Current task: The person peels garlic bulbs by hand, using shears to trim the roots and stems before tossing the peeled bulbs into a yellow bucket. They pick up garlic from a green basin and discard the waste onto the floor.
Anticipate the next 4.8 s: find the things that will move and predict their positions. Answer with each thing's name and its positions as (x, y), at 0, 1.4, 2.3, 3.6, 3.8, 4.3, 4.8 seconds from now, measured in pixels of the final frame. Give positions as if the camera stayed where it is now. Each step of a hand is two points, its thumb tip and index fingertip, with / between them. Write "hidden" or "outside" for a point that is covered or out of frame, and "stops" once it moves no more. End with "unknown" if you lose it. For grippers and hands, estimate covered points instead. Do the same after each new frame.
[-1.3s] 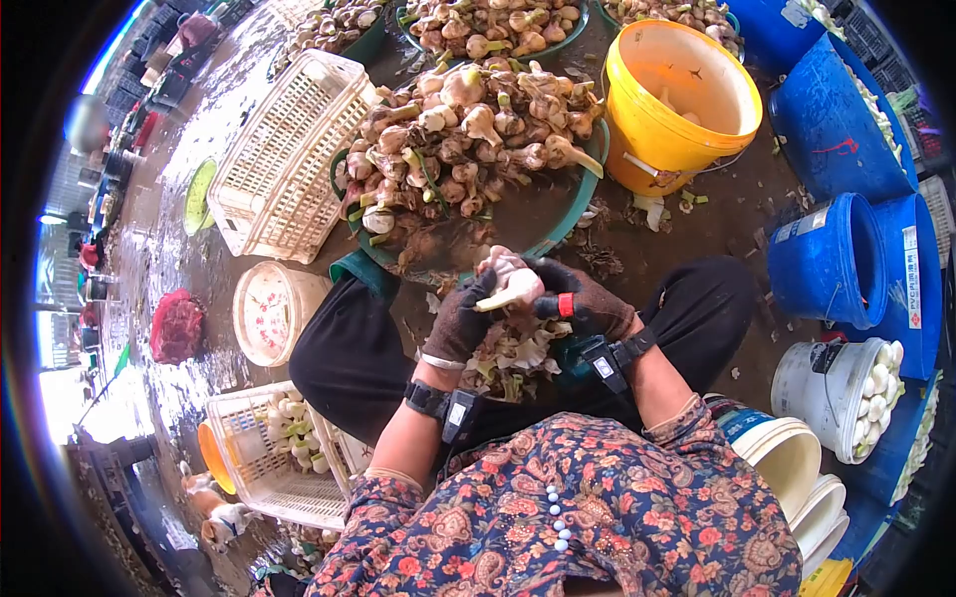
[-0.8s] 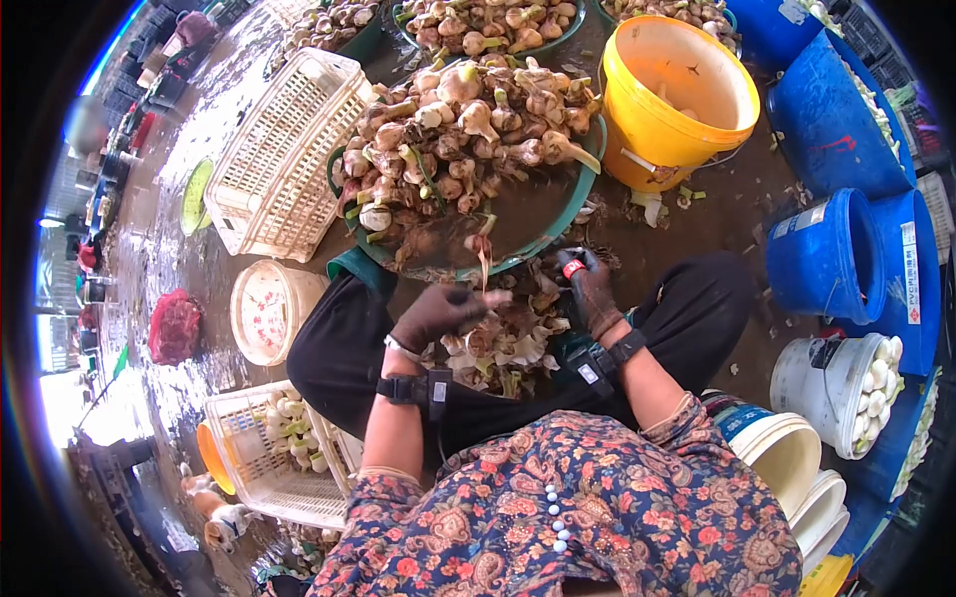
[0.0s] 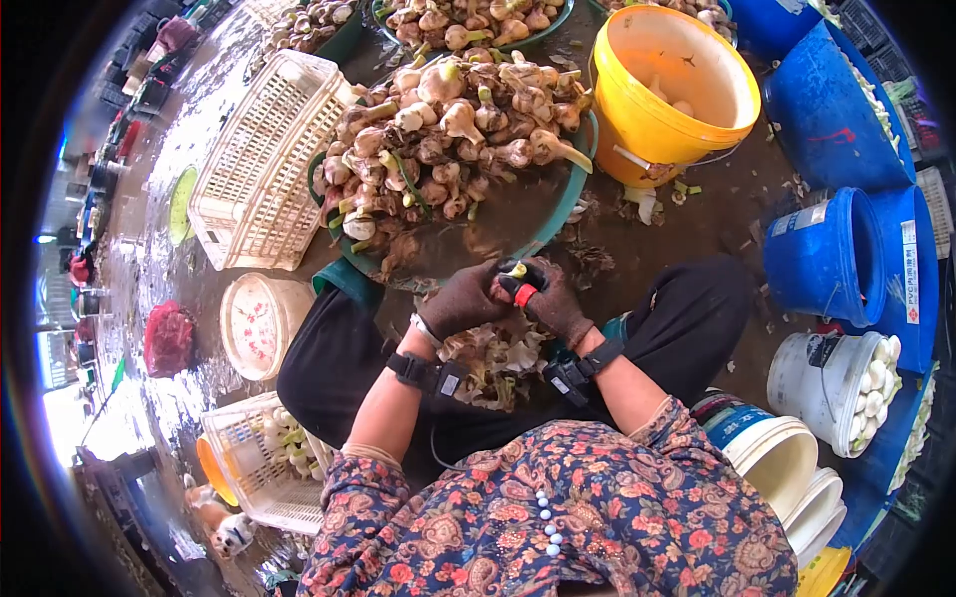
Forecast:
small red-marked cutting tool: (521, 293) (549, 305) (544, 329) (531, 300) (522, 317) (543, 281) (540, 292)
pinkish garlic bulb: (506, 285) (508, 309) (503, 305) (489, 295) (298, 204) hidden hidden
small garlic bulb with stem: (475, 239) (475, 239) (475, 239) (475, 239) (475, 239) (503, 230) (510, 295)
left hand: (510, 296)/(509, 266) (494, 300)/(502, 299) (473, 278)/(476, 292) (475, 326)/(485, 315) (307, 229)/(348, 204) (518, 242)/(502, 237) (520, 315)/(517, 290)
right hand: (511, 279)/(514, 265) (520, 319)/(506, 322) (523, 331)/(503, 290) (525, 296)/(528, 298) (512, 310)/(523, 315) (530, 275)/(533, 281) (527, 277)/(522, 291)

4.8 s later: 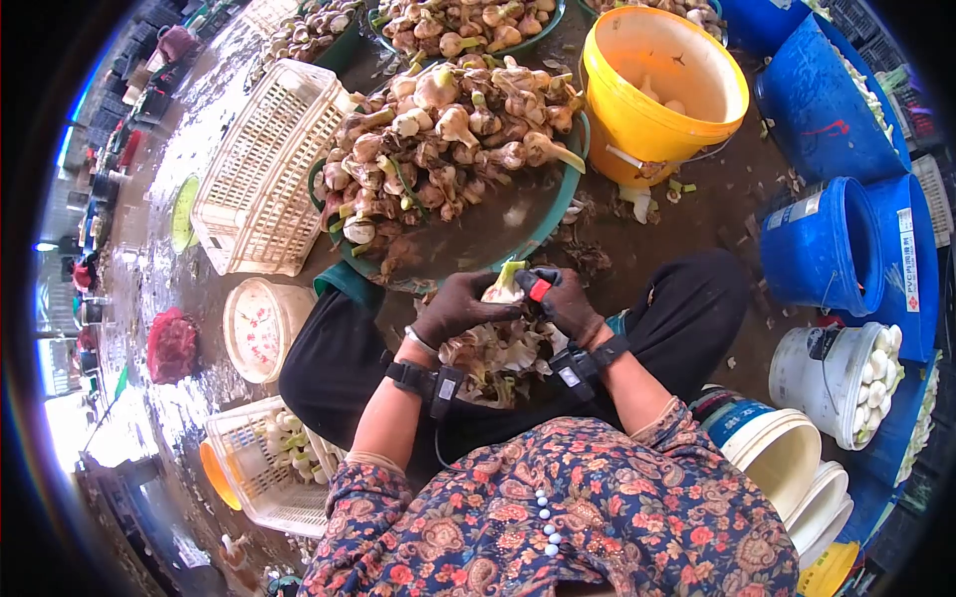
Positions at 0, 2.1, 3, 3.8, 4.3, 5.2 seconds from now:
small red-marked cutting tool: (535, 288) (563, 267) (538, 276) (533, 283) stops
small garlic bulb with stem: (503, 290) (449, 289) (476, 295) hidden hidden hidden
white garlic bulb with long stem: hidden hidden hidden (395, 190) (509, 289) (501, 287)
left hand: (515, 310)/(512, 286) (435, 298)/(438, 272) (472, 273)/(495, 290) (423, 196)/(402, 194) (519, 310)/(508, 280) (496, 308)/(505, 288)
right hand: (521, 273)/(517, 288) (558, 255)/(549, 265) (532, 263)/(514, 275) (526, 269)/(514, 280) (531, 274)/(499, 292) (527, 274)/(506, 288)

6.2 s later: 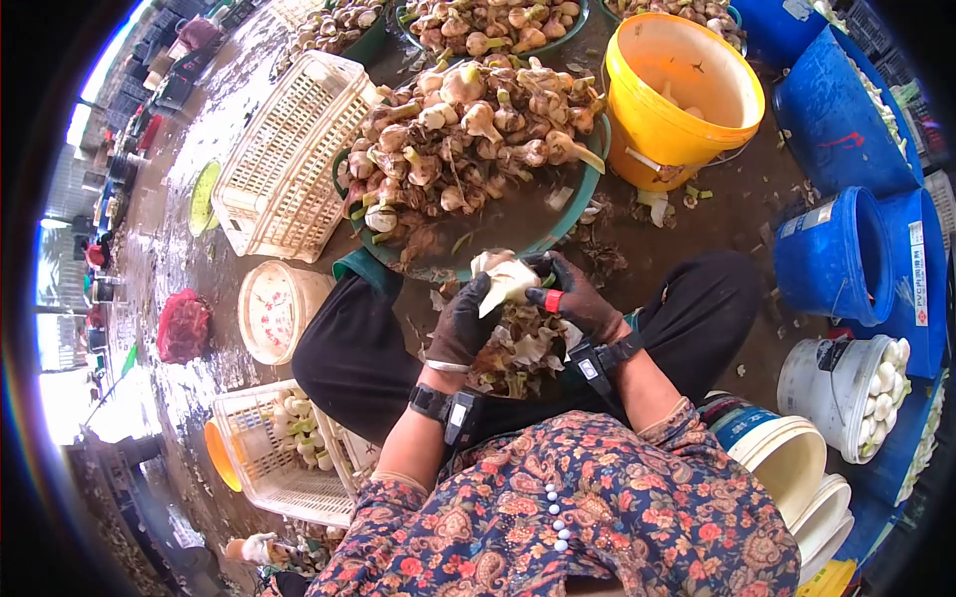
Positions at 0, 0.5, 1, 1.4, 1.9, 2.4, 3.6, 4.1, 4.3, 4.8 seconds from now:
small red-marked cutting tool: (548, 300) (560, 272) (571, 265) (613, 215) (541, 273) (560, 278) (530, 317) (578, 265) stops
white garlic bulb with long stem: (508, 279) (521, 288) (537, 274) (698, 22) hidden hidden hidden hidden hidden hidden
small white garlic bulb: hidden hidden hidden (447, 185) (517, 276) (532, 270) (510, 293) (549, 272) (538, 280) (549, 277)
left hand: (499, 303)/(496, 278) (500, 294)/(504, 288) (476, 320)/(477, 293) (484, 216)/(464, 193) (532, 291)/(519, 264) (545, 295)/(520, 254) (502, 296)/(501, 277) (520, 366)/(513, 358) (517, 305)/(507, 300) (503, 344)/(492, 341)
right hand: (531, 300)/(523, 263) (551, 257)/(532, 264) (564, 253)/(549, 259) (619, 194)/(575, 198) (530, 260)/(524, 261) (545, 276)/(524, 267) (525, 310)/(512, 287) (569, 247)/(550, 262) (557, 253)/(546, 270) (566, 250)/(550, 271)

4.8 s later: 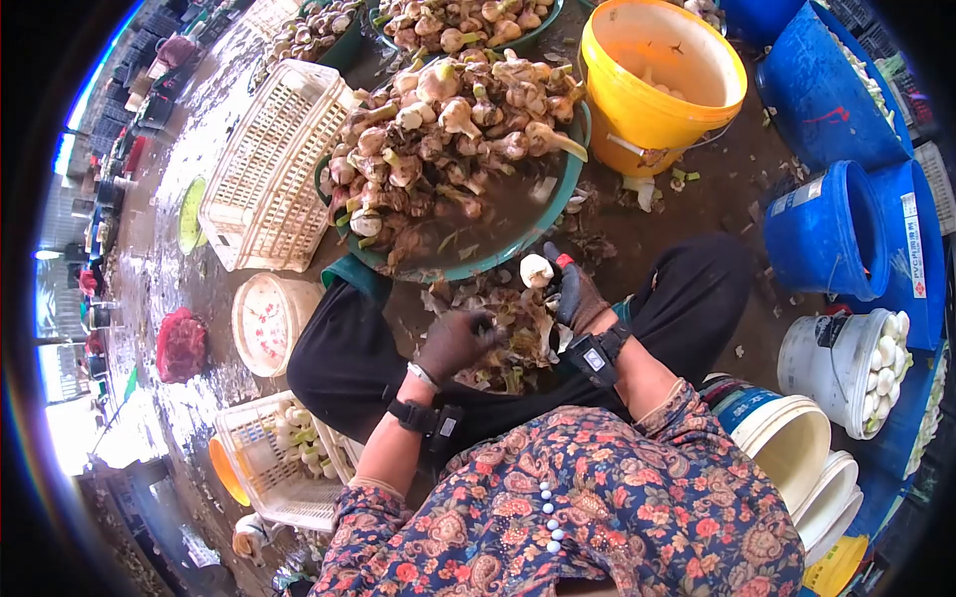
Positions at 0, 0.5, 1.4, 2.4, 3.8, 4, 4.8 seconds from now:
small red-marked cutting tool: (560, 260) (561, 258) (540, 268) (519, 275) (531, 293) (513, 308) (611, 212)
small white garlic bulb: (536, 270) (537, 267) (368, 194) hidden hidden hidden hidden
garlic bulb with green stem: hidden hidden hidden (497, 277) (477, 279) (481, 287) (560, 198)
left hand: (494, 341)/(483, 338) (491, 336)/(478, 336) (386, 213)/(406, 203) (513, 292)/(496, 264) (461, 272)/(478, 263) (470, 277)/(484, 274) (416, 256)/(396, 253)
right hand: (552, 241)/(537, 264) (543, 263)/(534, 254) (529, 248)/(517, 273) (507, 262)/(519, 279) (507, 294)/(493, 260) (508, 290)/(502, 274) (599, 195)/(566, 203)

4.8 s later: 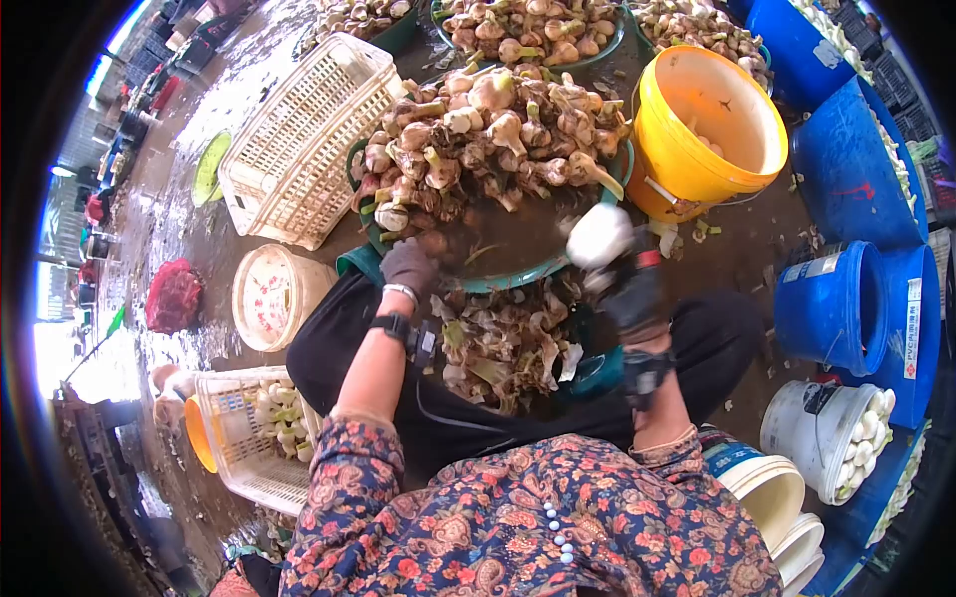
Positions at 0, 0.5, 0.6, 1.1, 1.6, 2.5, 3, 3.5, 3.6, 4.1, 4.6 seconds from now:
small red-marked cutting tool: (645, 258) (541, 290) (554, 293) (545, 307) (545, 306) (566, 296) (557, 292) (542, 310) (542, 324) (508, 301) (572, 290)
large pink-white garlic bulb: (429, 243) (509, 289) (519, 290) (521, 307) (519, 309) (545, 324) (540, 318) (526, 321) (520, 310) (494, 306) (525, 297)
left hand: (439, 262)/(418, 254) (508, 304)/(503, 271) (530, 317)/(521, 265) (527, 331)/(515, 282) (529, 338)/(520, 290) (526, 340)/(529, 305) (523, 310)/(521, 294) (513, 306)/(511, 299) (507, 298)/(507, 296) (484, 288)/(493, 298) (465, 310)/(479, 309)
right hand: (637, 240)/(604, 242) (533, 279)/(508, 277) (538, 284)/(511, 278) (536, 292)/(544, 295) (535, 293)/(541, 306) (559, 292)/(537, 302) (542, 282)/(526, 302) (529, 300)/(518, 303) (519, 317)/(514, 298) (508, 336)/(503, 308) (565, 282)/(536, 283)

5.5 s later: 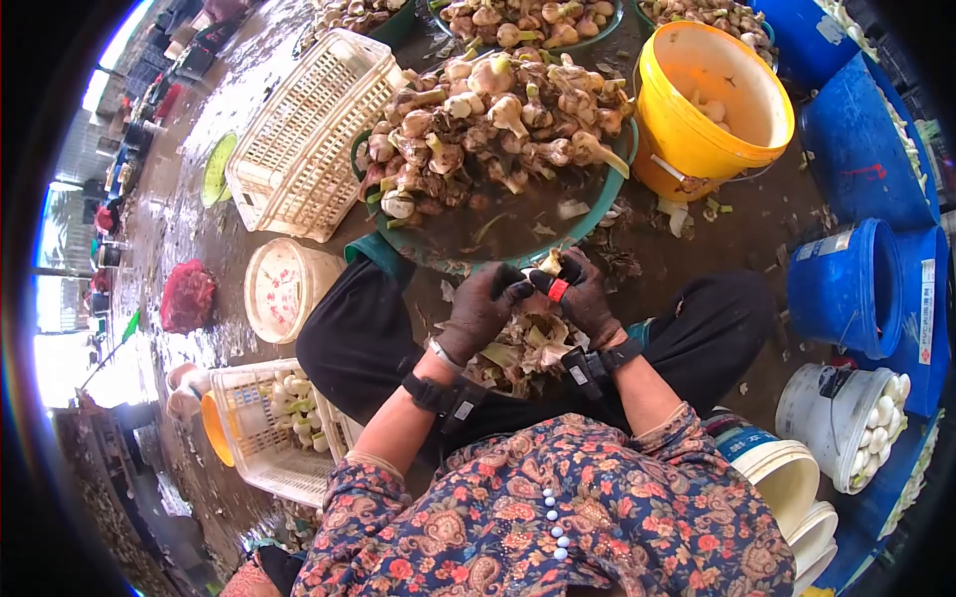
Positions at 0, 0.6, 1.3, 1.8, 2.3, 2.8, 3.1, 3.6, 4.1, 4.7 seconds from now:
small red-marked cutting tool: (553, 288) (604, 254) (559, 285) (583, 261) (583, 272) (569, 271) (554, 249) (500, 226) (524, 282) (544, 280)
large pink-white garlic bulb: (547, 270) (569, 265) (532, 295) (546, 262) (553, 271) (539, 281) (526, 259) (283, 50) hidden hidden
garlic bulb with pale stem: hidden hidden hidden hidden hidden hidden (394, 201) (468, 240) (499, 290) (512, 296)
left hand: (528, 293)/(522, 281) (527, 370)/(522, 358) (528, 306)/(527, 287) (536, 295)/(512, 289) (453, 268)/(467, 276) (437, 226)/(408, 215) (420, 208)/(394, 200) (477, 266)/(448, 230) (501, 312)/(489, 277) (503, 294)/(480, 260)
right hand: (538, 276)/(544, 263) (598, 238)/(572, 244) (532, 300)/(521, 278) (582, 240)/(543, 246) (541, 302)/(543, 267) (550, 270)/(536, 281) (527, 251)/(518, 262) (485, 211)/(486, 227) (511, 272)/(514, 285) (532, 257)/(499, 285)

